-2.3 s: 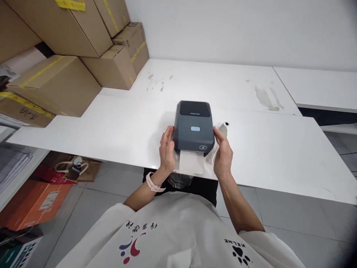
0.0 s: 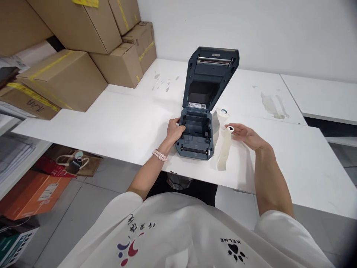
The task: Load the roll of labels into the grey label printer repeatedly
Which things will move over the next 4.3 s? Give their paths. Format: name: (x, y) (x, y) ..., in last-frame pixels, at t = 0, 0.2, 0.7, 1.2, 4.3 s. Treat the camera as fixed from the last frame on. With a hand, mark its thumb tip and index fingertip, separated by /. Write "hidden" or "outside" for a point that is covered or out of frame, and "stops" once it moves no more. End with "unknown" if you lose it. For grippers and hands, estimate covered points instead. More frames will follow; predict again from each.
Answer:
grey label printer: (198, 119) (198, 119) (199, 114) (198, 116) (197, 132)
small narrow white label roll: (229, 132) (228, 134) (191, 129) (191, 132) (195, 163)
left hand: (183, 130)/(183, 120) (183, 130)/(183, 120) (184, 129)/(184, 121) (185, 129)/(185, 121) (197, 160)/(192, 171)
right hand: (231, 136)/(228, 125) (231, 138)/(224, 133) (191, 128)/(187, 126) (192, 153)/(189, 144) (206, 141)/(220, 124)

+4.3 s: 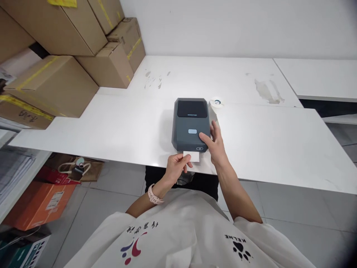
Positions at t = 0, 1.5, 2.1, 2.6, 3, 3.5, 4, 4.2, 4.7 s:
grey label printer: (192, 125) (192, 107) (192, 111) (192, 111) (192, 111) (191, 100) (191, 106) stops
large wide white label roll: (216, 105) (216, 105) (216, 105) (216, 105) (216, 105) (189, 115) (187, 118) stops
small narrow white label roll: (191, 156) (189, 124) (220, 125) (228, 123) (225, 125) stops
left hand: (193, 153)/(191, 165) (183, 126)/(176, 106) (178, 126)/(175, 106) stops
right hand: (201, 133)/(214, 116) (191, 109)/(187, 110) (223, 133)/(210, 126) (228, 126)/(226, 120) (213, 114)/(213, 102) (192, 125)/(187, 112) (187, 128)/(183, 115) (188, 148)/(182, 136) (183, 152)/(180, 139)

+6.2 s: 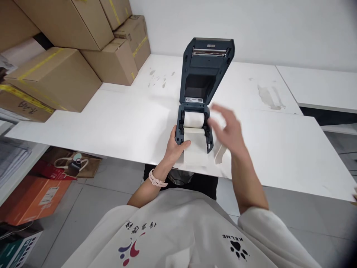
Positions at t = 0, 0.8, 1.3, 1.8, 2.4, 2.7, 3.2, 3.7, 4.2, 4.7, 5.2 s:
grey label printer: (196, 110) (196, 124) (196, 125) (196, 126) (196, 122) (196, 124) (196, 125) (196, 110) (196, 109) (195, 111) (195, 112)
large wide white label roll: (194, 120) (194, 120) (194, 120) (197, 158) (196, 159) (195, 159) (195, 159) (195, 159) (194, 120) (213, 111) (228, 106)
left hand: (192, 139)/(176, 124) (183, 128)/(173, 119) (188, 135)/(181, 126) (193, 156)/(187, 167) (185, 147)/(174, 129) (192, 150)/(175, 129) (190, 147)/(176, 128) (182, 119)/(178, 106) (181, 125)/(181, 115) stops
right hand: (208, 119)/(207, 107) (208, 131)/(216, 117) (206, 135)/(213, 125) (207, 135)/(213, 125) (192, 136)/(191, 130) (195, 139)/(195, 132) (212, 144)/(215, 129) (227, 72)/(237, 46) (193, 110)/(190, 90) (213, 125)/(201, 100) (222, 112)/(226, 98)

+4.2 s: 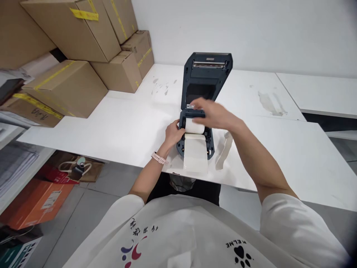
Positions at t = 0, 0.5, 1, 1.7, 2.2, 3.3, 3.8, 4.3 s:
grey label printer: (197, 115) (196, 117) (196, 118) (196, 118) (196, 114) (196, 117) (196, 119) (198, 129)
large wide white label roll: (195, 126) (213, 117) (228, 112) stops
small narrow white label roll: (228, 137) (228, 137) (228, 137) (237, 127) (192, 130) stops
left hand: (182, 130)/(183, 121) (182, 131)/(182, 120) (181, 131)/(181, 120) (182, 130)/(181, 120) (182, 130)/(181, 120) (187, 128)/(181, 120) (195, 152)/(178, 132) (180, 141)/(174, 131)
right hand: (193, 116)/(190, 97) (214, 131)/(201, 107) (222, 118)/(226, 104) (232, 131)/(222, 123) (193, 130)/(189, 126) (179, 161)/(184, 144) (238, 72)/(232, 63) (215, 125)/(211, 111)

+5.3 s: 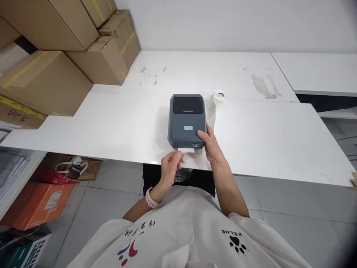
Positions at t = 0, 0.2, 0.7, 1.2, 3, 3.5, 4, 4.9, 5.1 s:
grey label printer: (187, 121) (187, 122) (187, 120) (188, 114) (188, 109) (187, 109) (187, 99) (187, 105) (187, 105)
large wide white label roll: (219, 99) (219, 99) (219, 99) (219, 99) (219, 99) (226, 93) (187, 114) (185, 116) (185, 116)
small narrow white label roll: (186, 150) (186, 152) (226, 122) stops
left hand: (180, 149)/(181, 157) (188, 149)/(186, 159) (163, 143)/(166, 138) (162, 110)/(161, 95) (174, 124)/(173, 105) (175, 123)/(169, 102) (175, 124)/(169, 102) (176, 120)/(171, 105) (176, 120)/(171, 106)
right hand: (198, 131)/(201, 119) (197, 130)/(201, 119) (183, 138)/(183, 124) (213, 111)/(223, 86) (233, 119)/(231, 106) (219, 98)/(218, 87) (183, 126)/(180, 115) (177, 150)/(173, 135) (175, 150)/(174, 135)

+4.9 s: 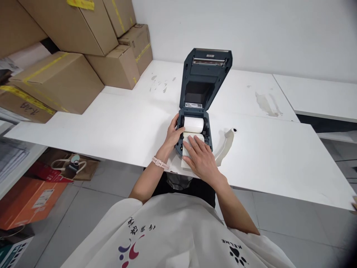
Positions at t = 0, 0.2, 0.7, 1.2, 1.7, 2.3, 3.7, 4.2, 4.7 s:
grey label printer: (195, 114) (196, 114) (195, 113) (196, 116) (197, 130) (196, 129) (196, 131) (197, 131) (197, 112)
large wide white label roll: (194, 124) (194, 125) (194, 124) (193, 162) stops
left hand: (184, 128)/(180, 113) (184, 127)/(180, 113) (186, 129)/(180, 116) (189, 147)/(177, 129) (178, 130)/(171, 122) (184, 138)/(179, 129) (184, 146)/(176, 131) (177, 143)/(176, 132) (182, 110)/(181, 99)

